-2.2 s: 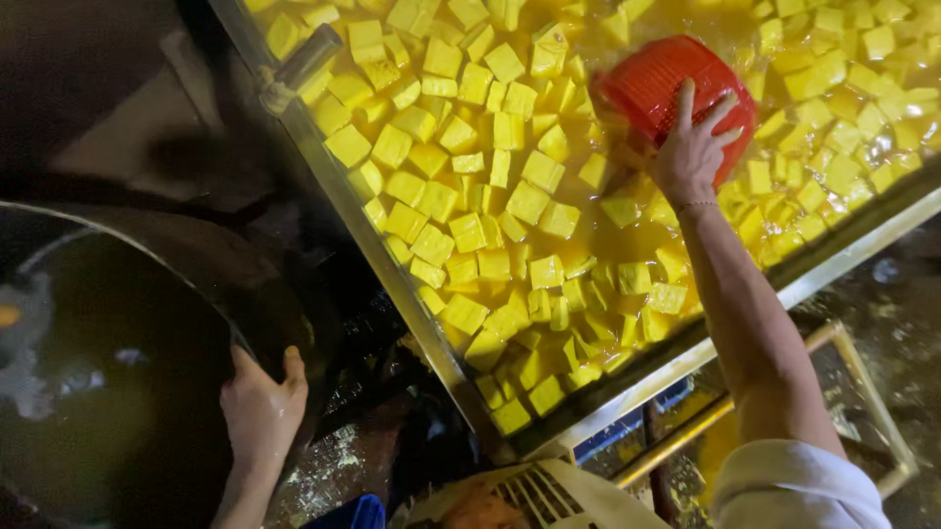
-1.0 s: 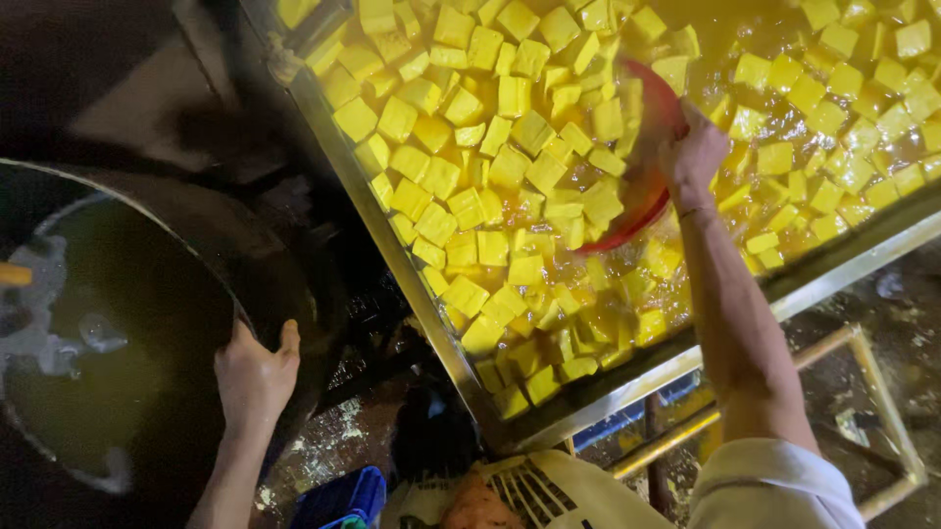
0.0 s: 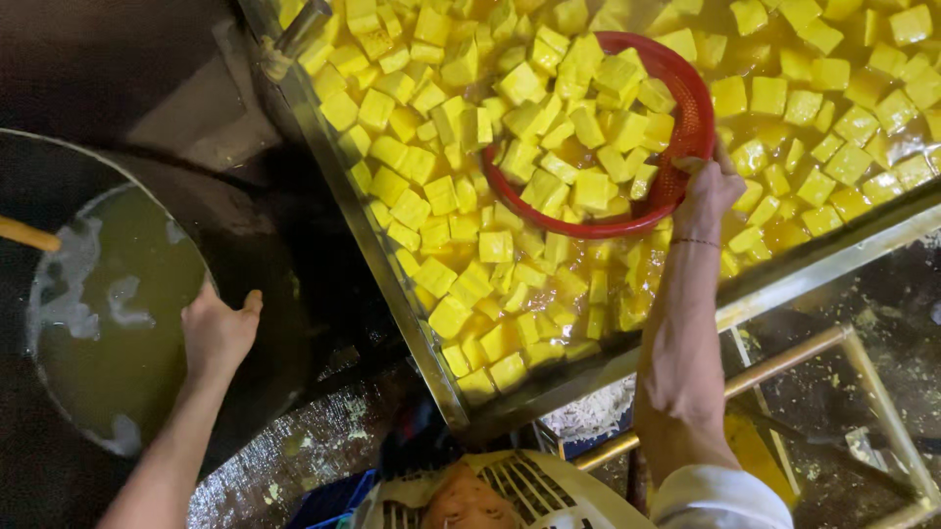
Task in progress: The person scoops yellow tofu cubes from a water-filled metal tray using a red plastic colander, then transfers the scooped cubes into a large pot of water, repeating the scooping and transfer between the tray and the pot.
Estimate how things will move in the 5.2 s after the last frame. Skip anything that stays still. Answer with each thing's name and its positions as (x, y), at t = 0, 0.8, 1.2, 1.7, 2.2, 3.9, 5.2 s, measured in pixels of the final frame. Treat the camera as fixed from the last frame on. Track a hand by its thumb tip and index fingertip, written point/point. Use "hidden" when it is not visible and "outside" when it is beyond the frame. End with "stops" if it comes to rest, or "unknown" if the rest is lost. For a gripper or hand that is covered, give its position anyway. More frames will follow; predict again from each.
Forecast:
red plastic colander: (600, 135) (628, 148) (648, 148) (607, 147) (596, 151) outside outside
left hand: (256, 289)/(212, 264) (254, 275)/(219, 268) (250, 272)/(218, 256) (275, 270)/(226, 234) (536, 167)/(497, 139) outside outside
right hand: (682, 155)/(708, 115) (668, 102)/(665, 74) (678, 121)/(700, 89) (679, 159)/(708, 124) (672, 168)/(687, 140) unknown

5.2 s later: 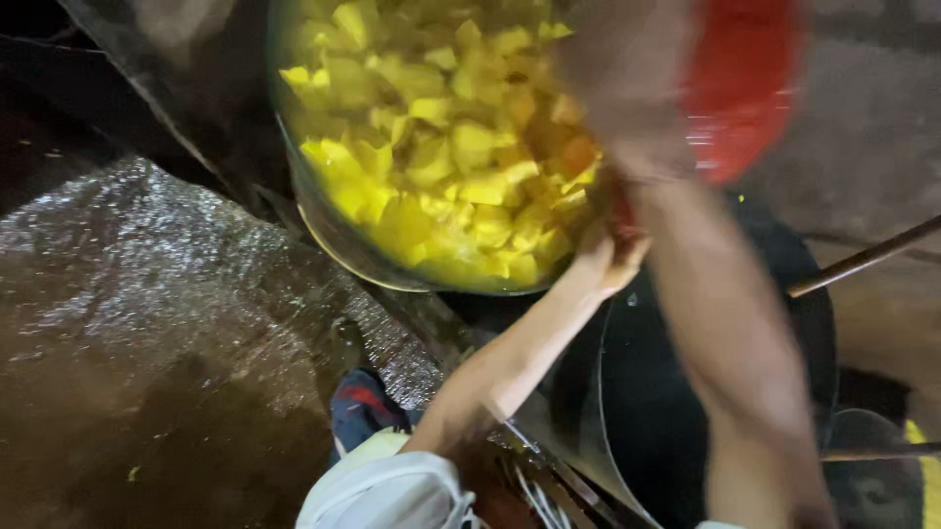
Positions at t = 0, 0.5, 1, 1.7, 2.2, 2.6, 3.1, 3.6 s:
red plastic colander: (720, 88) (719, 394) (436, 375) (439, 336) (436, 343) (438, 320) (504, 363) (520, 167)
left hand: (604, 183)/(623, 183) (617, 420)/(595, 356) (338, 407)/(312, 363) (340, 351)/(313, 308) (341, 356)/(323, 312) (333, 319)/(331, 290) (379, 364)/(362, 293) (432, 70)/(424, 44)
right hand: (574, 56)/(589, 10) (741, 448)/(813, 453) (518, 407)/(534, 346) (519, 368)/(531, 311) (512, 370)/(532, 317) (517, 346)/(534, 294) (591, 408)/(641, 375) (625, 174)/(641, 158)

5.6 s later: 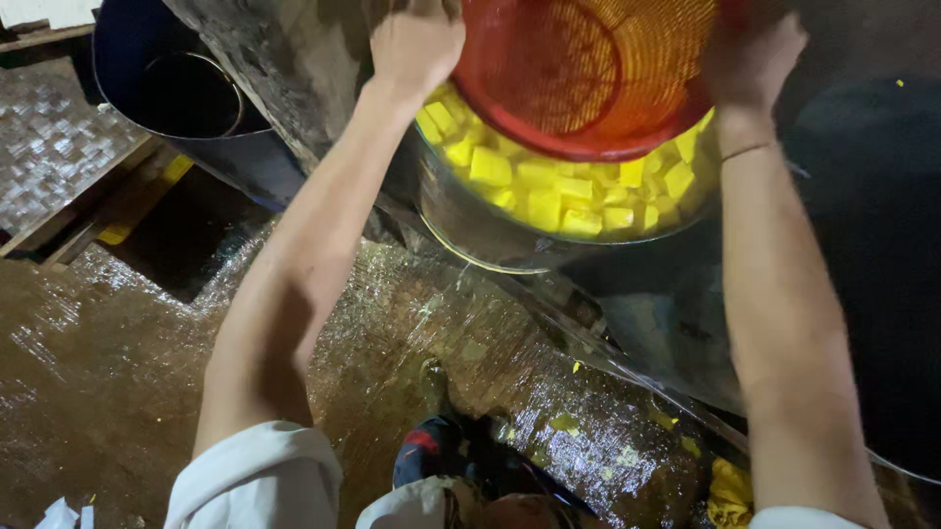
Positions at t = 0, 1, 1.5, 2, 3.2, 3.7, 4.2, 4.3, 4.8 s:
red plastic colander: (585, 62) (542, 90) (733, 63) (701, 114) (715, 101) outside outside outside outside
left hand: (454, 5)/outside (438, 76)/(428, 6) (554, 35)/(551, 2) (586, 46)/(586, 2) unknown
right hand: (727, 10)/outside (657, 77)/(661, 41) (892, 53)/(916, 33) (842, 124)/(842, 90) (885, 110)/(897, 63) outside outside outside outside

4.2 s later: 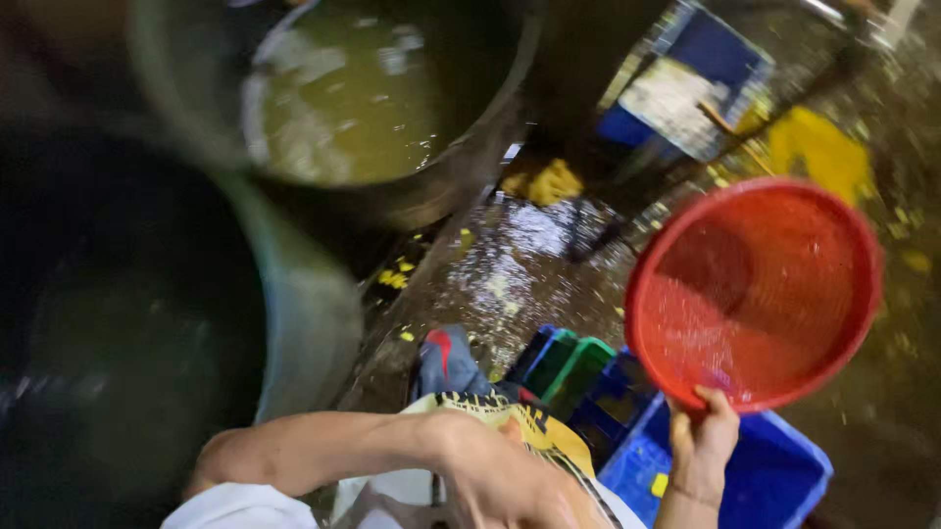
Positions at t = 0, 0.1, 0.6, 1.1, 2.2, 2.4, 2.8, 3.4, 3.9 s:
red plastic colander: (753, 294) (782, 276) outside outside outside outside outside outside outside
left hand: outside (565, 485)/(582, 472) outside outside outside outside outside outside (462, 8)/outside
right hand: (701, 388)/(708, 369) (717, 367)/(726, 351) (742, 43)/(759, 21) outside outside outside outside outside outside

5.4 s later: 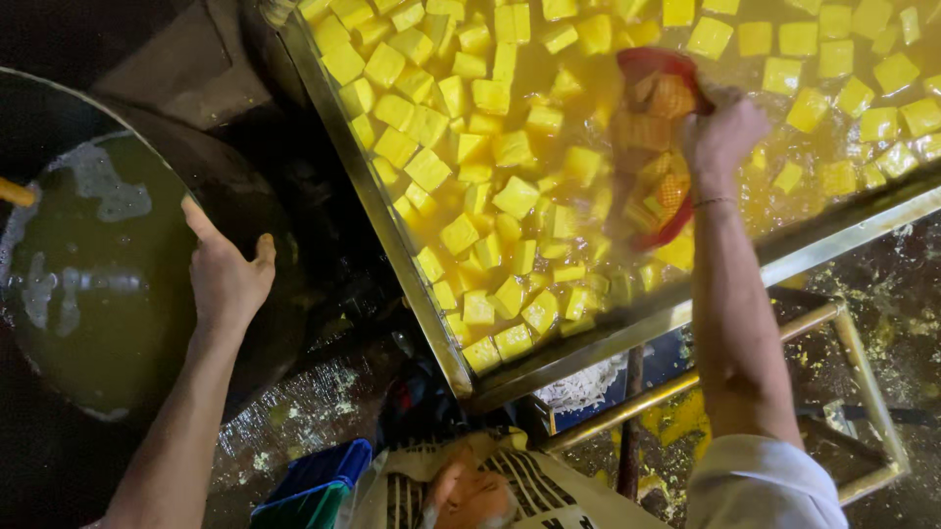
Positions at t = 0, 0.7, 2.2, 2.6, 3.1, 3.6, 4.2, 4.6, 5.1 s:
red plastic colander: (662, 144) (653, 144) (288, 196) (126, 246) (206, 248) (189, 277) (9, 286) (497, 31) outside
left hand: (267, 240)/(175, 194) (261, 231)/(169, 186) (235, 362)/(221, 295) (118, 341)/(146, 334) (243, 277)/(263, 279) (82, 255)/(135, 256) outside (298, 196)/(226, 158) (271, 242)/(232, 223)
right hand: (710, 102)/(707, 67) (705, 137)/(732, 93) (488, 210)/(485, 68) (213, 176)/(158, 99) (165, 235)/(143, 175) (333, 298)/(332, 260) (285, 264)/(270, 225) (582, 56)/(598, 7) outside

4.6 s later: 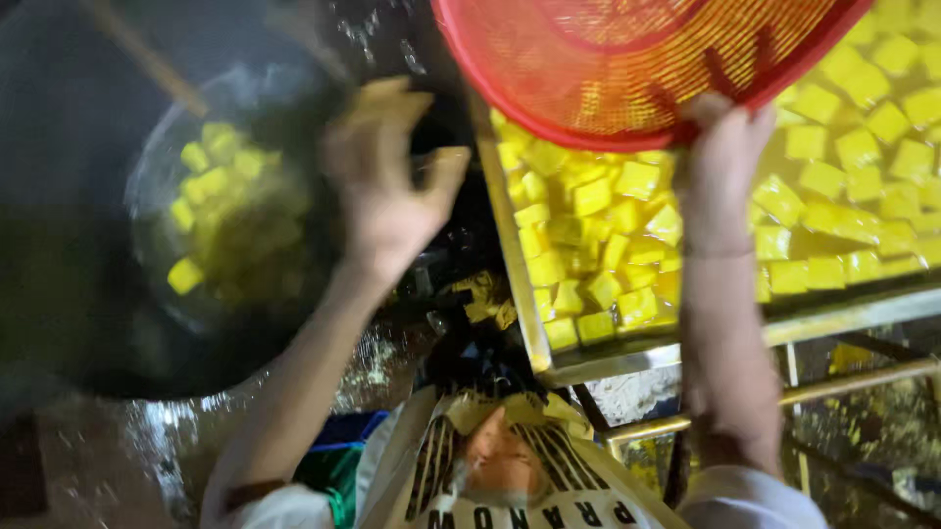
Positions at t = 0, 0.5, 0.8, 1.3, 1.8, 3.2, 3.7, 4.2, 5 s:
red plastic colander: (640, 47) outside outside (804, 16) (810, 128) (737, 160) (702, 133) (759, 157) (765, 182)
left hand: (448, 158)/(411, 112) (380, 203)/(350, 180) (357, 217)/(323, 201) (361, 197)/(327, 175) (403, 192)/(372, 173) (380, 196)/(337, 165) (364, 180)/(330, 159) (377, 182)/(338, 159) (374, 184)/(338, 161)
right hand: (719, 81)/(745, 39) outside outside (801, 70)/(794, 10) (755, 153)/(825, 90) (790, 137)/(811, 104) (775, 145)/(809, 109) (860, 173)/(894, 135) (808, 143)/(826, 127)

